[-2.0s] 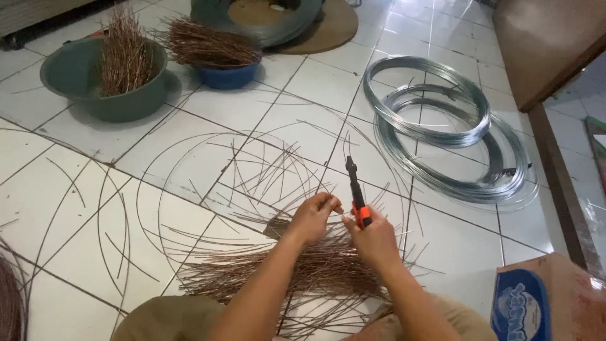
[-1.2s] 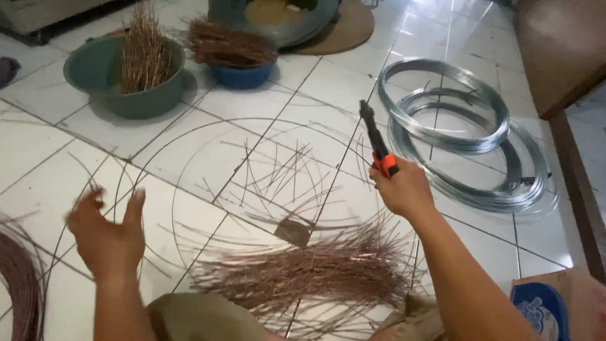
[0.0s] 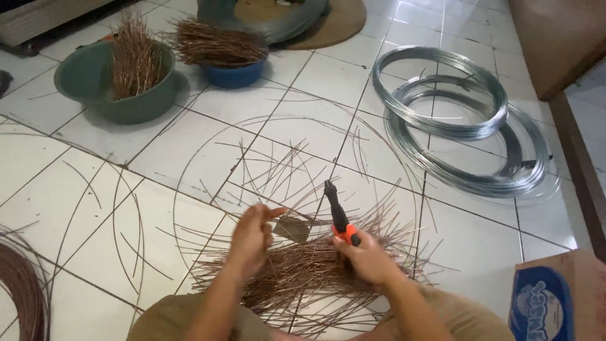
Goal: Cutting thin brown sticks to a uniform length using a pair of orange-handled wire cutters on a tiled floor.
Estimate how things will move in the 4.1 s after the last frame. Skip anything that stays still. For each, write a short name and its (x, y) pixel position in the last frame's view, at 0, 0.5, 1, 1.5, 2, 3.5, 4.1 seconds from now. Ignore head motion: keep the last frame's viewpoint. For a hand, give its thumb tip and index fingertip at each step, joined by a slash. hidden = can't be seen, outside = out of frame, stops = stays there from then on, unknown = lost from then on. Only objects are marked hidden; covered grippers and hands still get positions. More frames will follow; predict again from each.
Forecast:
orange-handled wire cutters: (340, 220) (368, 216) (379, 197) (400, 193) (384, 199) (368, 194) (364, 200)
long thin brown wire strand: (241, 121) (250, 112) (247, 109) (256, 107) (236, 97) (229, 92) (231, 93)
left hand: (259, 206)/(274, 211) (303, 231)/(320, 227) (319, 250)/(335, 255) (267, 222)/(282, 234) (255, 216)/(263, 232) (323, 235)/(324, 240) (327, 229)/(329, 235)
right hand: (335, 241)/(333, 234) (353, 225)/(348, 217) (367, 204)/(361, 198) (388, 198)/(386, 186) (368, 209)/(369, 203) (352, 212)/(352, 212) (351, 212)/(363, 201)

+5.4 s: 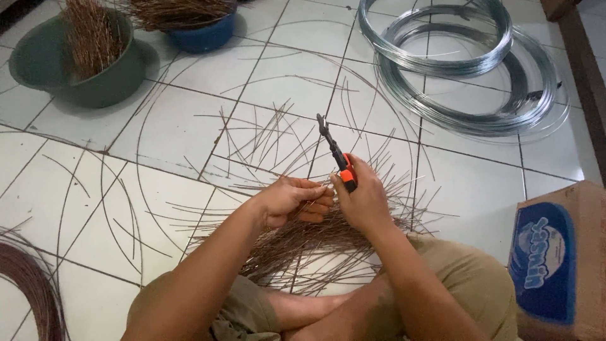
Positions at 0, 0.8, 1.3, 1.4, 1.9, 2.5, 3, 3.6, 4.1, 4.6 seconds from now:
orange-handled wire cutters: (340, 160) (346, 178) (332, 215) (328, 215) (324, 223) (302, 247) (312, 255) (343, 216) (342, 219) (324, 229)
long thin brown wire strand: (194, 62) (192, 63) (175, 66) (172, 68) (167, 70) (170, 71) (174, 67) (169, 83) (172, 84) (164, 84)
left hand: (323, 188)/(328, 192) (313, 199)/(316, 207) (287, 204)/(293, 212) (289, 208)/(296, 214) (277, 188)/(279, 198) (321, 149)/(327, 155) (322, 152)/(331, 158) (307, 199)/(313, 207) (302, 210)/(308, 217) (298, 167)/(304, 169)
right hand: (333, 176)/(347, 156) (343, 198)/(350, 178) (336, 239)/(337, 231) (334, 240)/(335, 234) (331, 244)/(335, 237) (311, 262)/(320, 263) (335, 261)/(336, 260) (346, 237)/(351, 235) (344, 240)/(347, 242) (329, 249)/(335, 247)

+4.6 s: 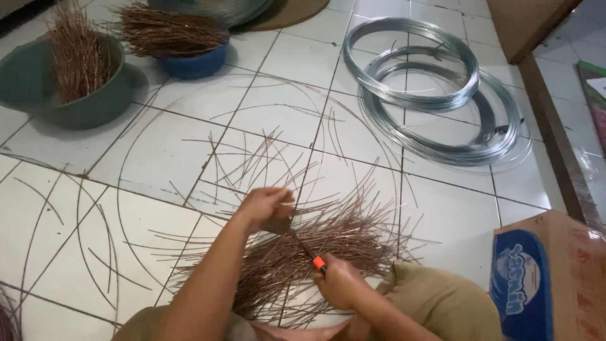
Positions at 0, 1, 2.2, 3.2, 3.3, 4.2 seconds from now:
orange-handled wire cutters: (311, 254) (304, 282) (325, 248) (303, 278) (304, 279) (339, 240)
long thin brown wire strand: (156, 112) (160, 98) (181, 127) (161, 113) (162, 110) (184, 132)
left hand: (285, 192)/(291, 194) (314, 173)/(320, 176) (286, 233)/(290, 240) (296, 170)/(306, 174) (297, 171)/(307, 175) (300, 227)/(303, 241)
right hand: (315, 274)/(321, 272) (317, 293)/(322, 294) (330, 271)/(332, 268) (317, 295)/(321, 289) (316, 294)/(320, 293) (345, 261)/(350, 254)

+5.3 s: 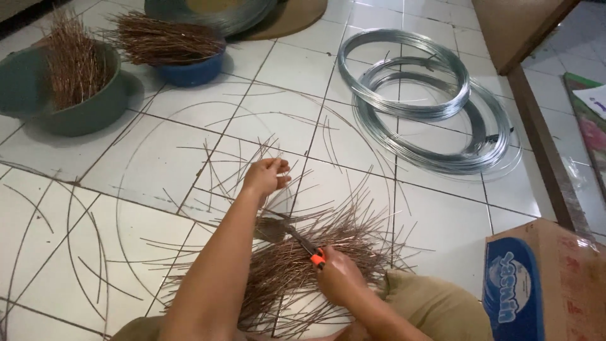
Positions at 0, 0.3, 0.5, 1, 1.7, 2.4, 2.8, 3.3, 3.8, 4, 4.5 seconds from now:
orange-handled wire cutters: (308, 248) (311, 247) (316, 251) (318, 252) (333, 246) (339, 231) (330, 237) (330, 230) (321, 242) (321, 247) (336, 252)
long thin brown wire strand: (151, 109) (148, 112) (144, 112) (151, 110) (171, 140) (175, 158) (177, 161) (147, 151) (143, 139) (145, 137) (160, 133)
left hand: (278, 161)/(286, 165) (256, 144)/(264, 141) (261, 146)/(267, 143) (281, 149)/(293, 150) (312, 159)/(317, 171) (292, 232)/(298, 244) (287, 238)/(295, 248) (261, 164)/(273, 163) (266, 144)/(280, 142) (269, 147)/(284, 145) (294, 153)/(307, 159)
right hand: (325, 267)/(322, 265) (319, 279)/(325, 254) (346, 262)/(331, 254) (341, 273)/(338, 256) (358, 260)/(347, 253) (344, 250)/(346, 243) (337, 255)/(344, 253) (338, 247)/(340, 240) (355, 247)/(341, 241) (355, 254)/(340, 245) (361, 245)/(359, 240)

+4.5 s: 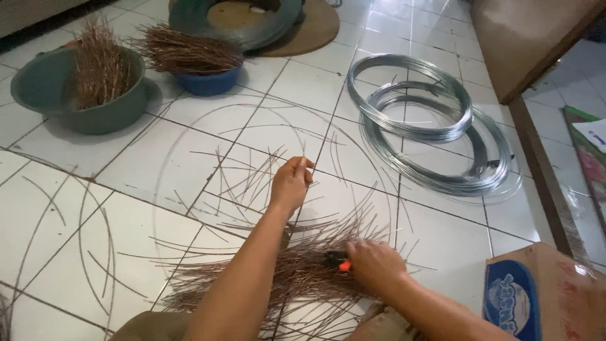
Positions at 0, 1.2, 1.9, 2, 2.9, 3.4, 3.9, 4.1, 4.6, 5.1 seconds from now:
orange-handled wire cutters: (338, 260) (339, 208) (329, 204) (330, 201) (393, 221) (398, 223) (405, 181) (401, 163) (355, 156) (325, 153)
long thin brown wire strand: (180, 137) (165, 172) (150, 178) (152, 178) (137, 176) (154, 195) (143, 180) (144, 181) (180, 193) (173, 199)
left hand: (303, 162)/(315, 168) (311, 231)/(317, 231) (284, 182)/(292, 190) (282, 179)/(293, 187) (238, 153)/(249, 155) (287, 182)/(296, 188) (234, 140)/(248, 141) (236, 141)/(249, 142) (306, 152)/(317, 157) (311, 175)/(317, 183)
right hand: (363, 255)/(361, 250) (355, 221)/(361, 216) (349, 215)/(350, 208) (349, 211)/(351, 208) (385, 236)/(398, 244) (391, 248)/(405, 246) (409, 208)/(417, 200) (408, 189)/(417, 180) (344, 158)/(344, 164) (329, 184)/(334, 179)

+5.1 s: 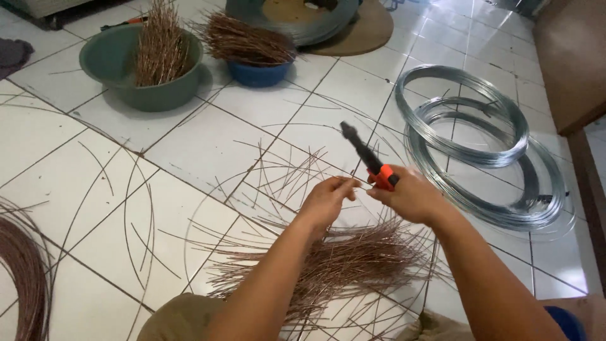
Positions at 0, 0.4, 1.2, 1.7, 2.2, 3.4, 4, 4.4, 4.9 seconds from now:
orange-handled wire cutters: (372, 162) (383, 156) (380, 206) (296, 200) (294, 202) (312, 209) (318, 199) (322, 199) (261, 240)
long thin brown wire strand: (218, 185) (215, 190) (220, 186) (217, 200) (215, 199) (221, 209) (214, 216) (220, 187) (175, 165)
left hand: (355, 182)/(357, 190) (330, 175)/(337, 164) (352, 162)/(368, 160) (366, 183)/(377, 181) (367, 182)/(384, 182) (324, 142)/(338, 131) (274, 182)/(283, 185) (283, 165)/(290, 175) (247, 140)/(256, 153)
right hand: (372, 194)/(377, 189) (379, 187)/(385, 183) (358, 221)/(366, 223) (294, 249)/(296, 236) (285, 250)/(291, 238) (305, 220)/(313, 214) (309, 222)/(326, 210) (317, 225)/(326, 226) (279, 257)/(280, 243)

